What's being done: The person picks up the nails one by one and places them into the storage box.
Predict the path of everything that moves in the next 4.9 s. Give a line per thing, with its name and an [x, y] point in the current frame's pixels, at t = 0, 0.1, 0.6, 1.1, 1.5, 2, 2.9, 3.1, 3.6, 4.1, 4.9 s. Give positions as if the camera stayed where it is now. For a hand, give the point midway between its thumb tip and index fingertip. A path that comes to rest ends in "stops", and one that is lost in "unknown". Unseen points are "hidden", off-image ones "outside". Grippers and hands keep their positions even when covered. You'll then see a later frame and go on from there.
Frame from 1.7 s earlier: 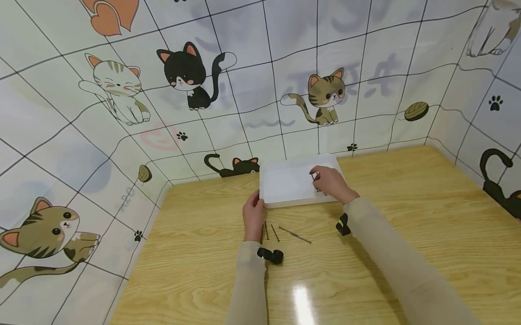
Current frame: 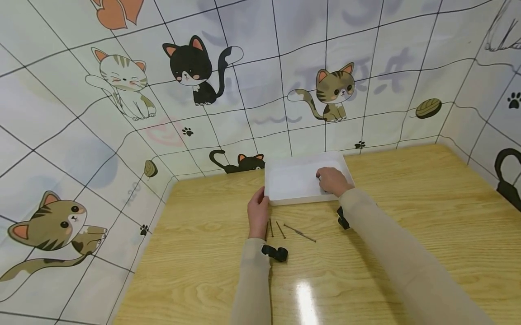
dark metal nail: [309, 237] [309, 237] [309, 237] [309, 237] [309, 237] [309, 237] [309, 237] [309, 237] [303, 233] [302, 233] [304, 227]
dark metal nail: [291, 228] [291, 228] [291, 228] [291, 228] [291, 228] [291, 228] [291, 228] [291, 228] [292, 226] [293, 213] [293, 213]
right hand: [322, 180] [323, 179] [321, 178] [319, 176] [318, 180] [313, 189] [308, 228] [308, 232] [313, 235] [314, 235] [312, 230]

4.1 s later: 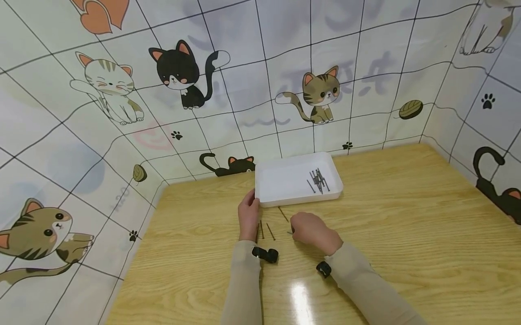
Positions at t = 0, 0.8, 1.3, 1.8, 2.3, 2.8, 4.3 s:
dark metal nail: [291, 233] [294, 227] [294, 217] [296, 212] [297, 207] [303, 186] [300, 174]
right hand: [303, 235] [301, 230] [297, 218] [299, 215] [298, 209] [304, 186] [302, 174]

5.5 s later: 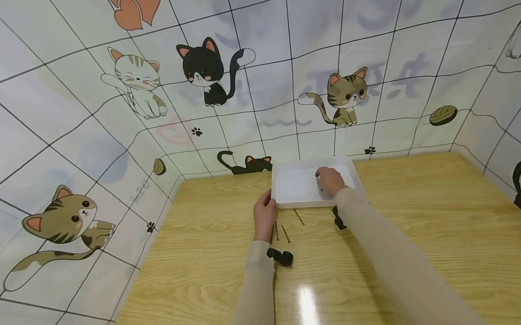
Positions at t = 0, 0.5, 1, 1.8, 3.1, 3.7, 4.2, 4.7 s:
right hand: [321, 178] [316, 175] [316, 179] [310, 190] [305, 211] [302, 221] [301, 229] [297, 226]

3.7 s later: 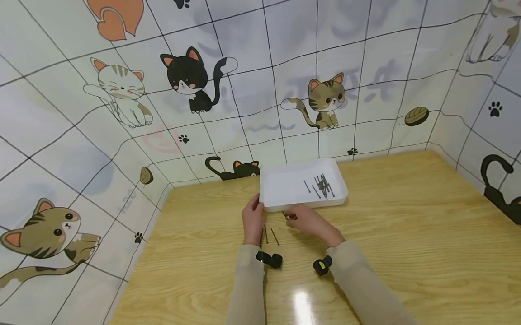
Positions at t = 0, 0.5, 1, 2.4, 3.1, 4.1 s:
dark metal nail: [287, 218] [284, 218] [281, 220] [282, 220] [280, 227] [283, 229]
right hand: [290, 221] [288, 229] [285, 226] [284, 220] [289, 227] [293, 233]

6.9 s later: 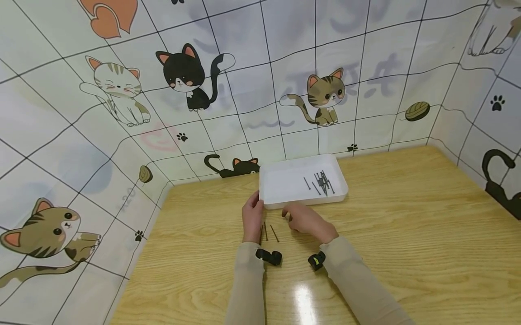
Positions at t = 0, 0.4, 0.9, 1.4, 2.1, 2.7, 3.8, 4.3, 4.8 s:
dark metal nail: [287, 216] [285, 206] [291, 187] [302, 177] [303, 183] [304, 186] hidden hidden [306, 187]
right hand: [290, 219] [286, 208] [293, 188] [304, 178] [306, 182] [306, 183] [304, 180] [299, 184] [289, 198]

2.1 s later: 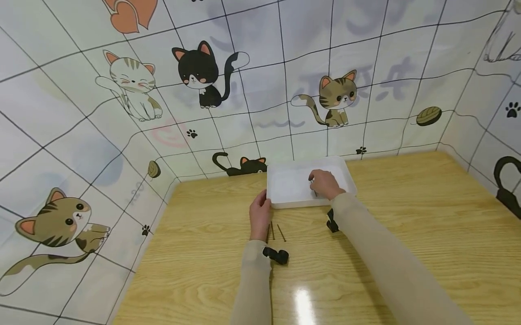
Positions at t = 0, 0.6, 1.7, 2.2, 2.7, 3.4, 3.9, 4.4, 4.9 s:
right hand: [315, 183] [314, 184] [312, 180] [308, 185] [298, 198] [282, 217] [286, 230] [287, 230] [292, 232]

